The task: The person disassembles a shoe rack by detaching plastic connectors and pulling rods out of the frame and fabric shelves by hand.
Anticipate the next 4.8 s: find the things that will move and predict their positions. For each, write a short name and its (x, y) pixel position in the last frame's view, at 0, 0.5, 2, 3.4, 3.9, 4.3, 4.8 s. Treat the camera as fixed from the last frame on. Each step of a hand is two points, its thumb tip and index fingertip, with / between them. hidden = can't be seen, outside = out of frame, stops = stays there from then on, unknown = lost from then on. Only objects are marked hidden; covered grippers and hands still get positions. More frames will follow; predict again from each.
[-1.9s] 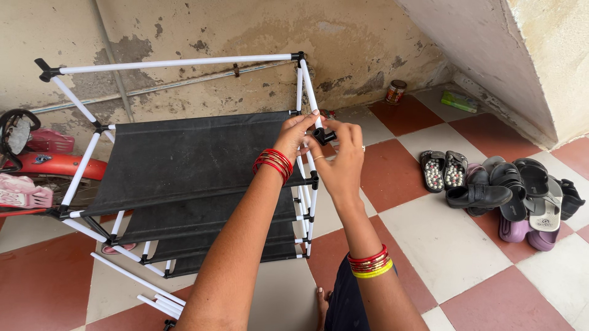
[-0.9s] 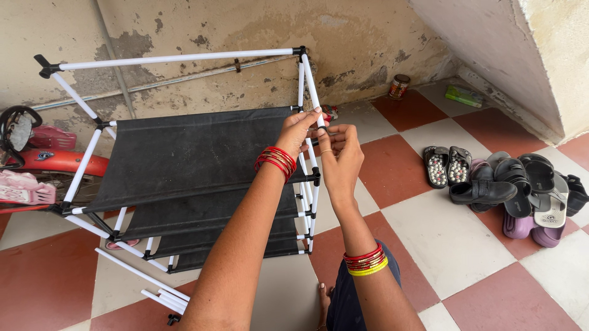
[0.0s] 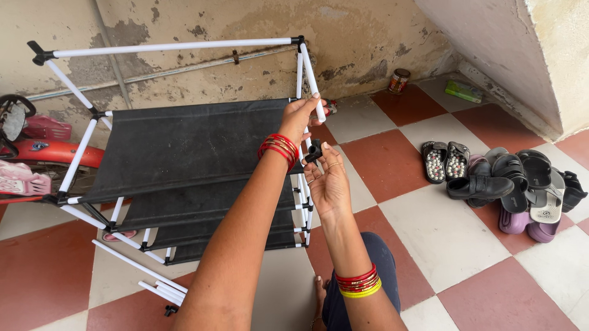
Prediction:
black plastic connector: (314, 152) (309, 149) (198, 236) (181, 288) (181, 283) (178, 297) (178, 297)
left hand: (318, 95)/(325, 106) (314, 98)/(324, 106) (207, 237)/(206, 234) (183, 294)/(183, 294) (184, 293)/(186, 289) (193, 276)/(192, 273) (202, 244)/(203, 237)
right hand: (327, 146)/(324, 147) (323, 143)/(314, 145) (213, 226)/(213, 233) (199, 275)/(200, 280) (198, 273)/(198, 275) (196, 259)/(195, 258) (205, 233)/(198, 233)

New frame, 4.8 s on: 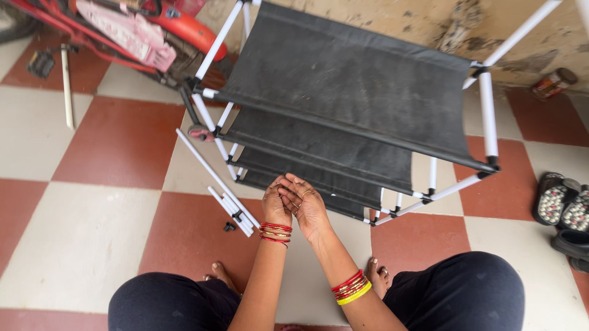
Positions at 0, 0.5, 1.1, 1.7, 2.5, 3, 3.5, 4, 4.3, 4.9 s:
short white rod: hidden outside outside outside (580, 49) outside (575, 51) outside outside outside
left hand: (278, 185)/(281, 178) (335, 156)/(337, 153) (461, 127)/(460, 129) (559, 72)/(551, 93) (531, 77)/(539, 78) (565, 70)/(547, 79) (521, 77)/(529, 82) (558, 79)/(540, 85) (530, 82)/(535, 87) (532, 82)/(532, 84)
right hand: (297, 180)/(288, 176) (385, 154)/(378, 144) (514, 131)/(517, 124) (487, 121)/(505, 113) (436, 126)/(466, 115) (431, 124)/(466, 115) (436, 124)/(462, 125) (441, 122)/(471, 119) (446, 120)/(473, 117) (441, 123)/(467, 120)

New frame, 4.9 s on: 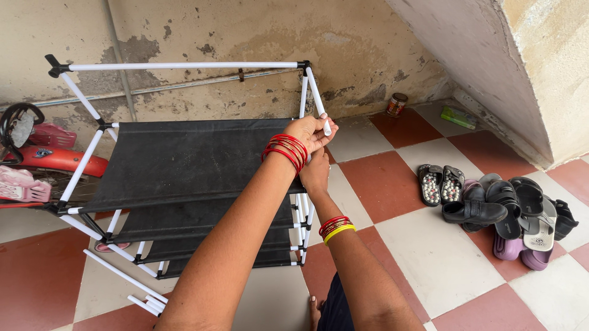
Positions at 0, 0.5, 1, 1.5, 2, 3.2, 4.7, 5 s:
short white rod: (318, 99) (317, 98) (316, 100) (323, 97) (285, 107) (145, 216) (165, 298) (166, 296)
left hand: (326, 117)/(329, 118) (326, 114)/(328, 115) (327, 116)/(327, 119) (327, 121)/(341, 116) (294, 142)/(309, 139) (190, 234)/(196, 221) (198, 313)/(195, 314) (194, 320)/(192, 315)
right hand: (295, 158)/(314, 150) (294, 157)/(314, 148) (296, 157)/(313, 150) (294, 156)/(312, 148) (310, 148)/(312, 138) (205, 245)/(198, 235) (200, 308)/(200, 308) (202, 315)/(198, 313)

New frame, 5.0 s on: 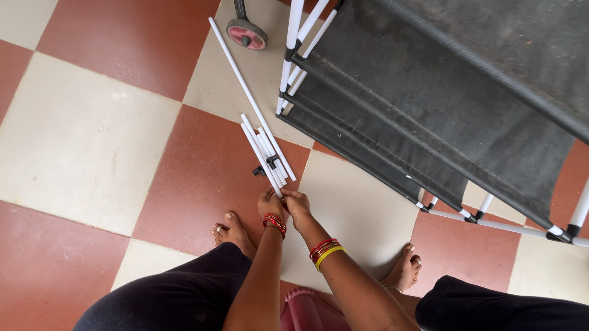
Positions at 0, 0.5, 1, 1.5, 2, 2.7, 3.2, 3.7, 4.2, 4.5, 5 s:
shoe rack with black fabric shelves: (451, 87) (451, 87) (451, 87) (451, 87) (451, 87) (509, 64) (560, 82) (587, 107) outside stops
left hand: (274, 196)/(272, 188) (276, 196)/(271, 183) (290, 188)/(287, 171) (318, 170)/(320, 150) (430, 146)/(448, 95) (533, 147)/outside (536, 128)/outside outside unknown
right hand: (284, 198)/(280, 191) (284, 205)/(284, 188) (297, 194)/(296, 174) (335, 191)/(336, 158) (528, 151)/(531, 109) outside outside outside outside unknown

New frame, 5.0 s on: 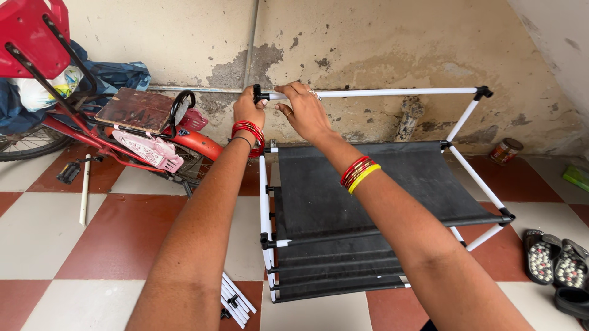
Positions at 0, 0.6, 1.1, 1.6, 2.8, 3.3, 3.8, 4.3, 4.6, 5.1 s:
long white rod: (374, 92) (376, 92) (377, 93) (379, 94) (383, 97) (377, 103) (374, 101) (361, 103) (361, 101) (346, 102)
left hand: (262, 103)/(257, 88) (265, 102)/(259, 91) (263, 104)/(258, 91) (262, 103)/(258, 90) (260, 102)/(256, 88) (258, 101)/(246, 83) (335, 106)/(338, 82) (396, 122)/(404, 101) (425, 127)/(435, 102) (445, 110)/(453, 96)
right hand: (278, 107)/(277, 91) (275, 101)/(278, 95) (271, 101)/(280, 97) (270, 102)/(281, 99) (272, 101)/(282, 96) (283, 114)/(290, 106) (351, 97)/(352, 95) (457, 98)/(454, 89) (493, 111)/(499, 85) (496, 114)/(495, 90)

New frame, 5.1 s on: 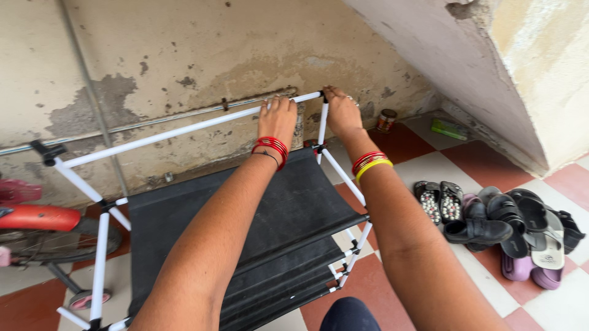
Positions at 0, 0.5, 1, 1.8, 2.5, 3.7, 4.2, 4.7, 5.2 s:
long white rod: (201, 125) (196, 130) (197, 135) (195, 130) (199, 135) (201, 134) (203, 141) (199, 141) (199, 137)
left hand: (287, 116)/(290, 101) (273, 109)/(275, 100) (273, 115)/(276, 109) (272, 115)/(272, 109) (283, 119)/(276, 110) (265, 116)/(265, 112) (265, 121)/(268, 122) (272, 122)/(268, 113) (264, 117)/(267, 119)
right hand: (333, 107)/(326, 86) (336, 113)/(324, 90) (338, 114)/(325, 89) (336, 120)/(326, 87) stops

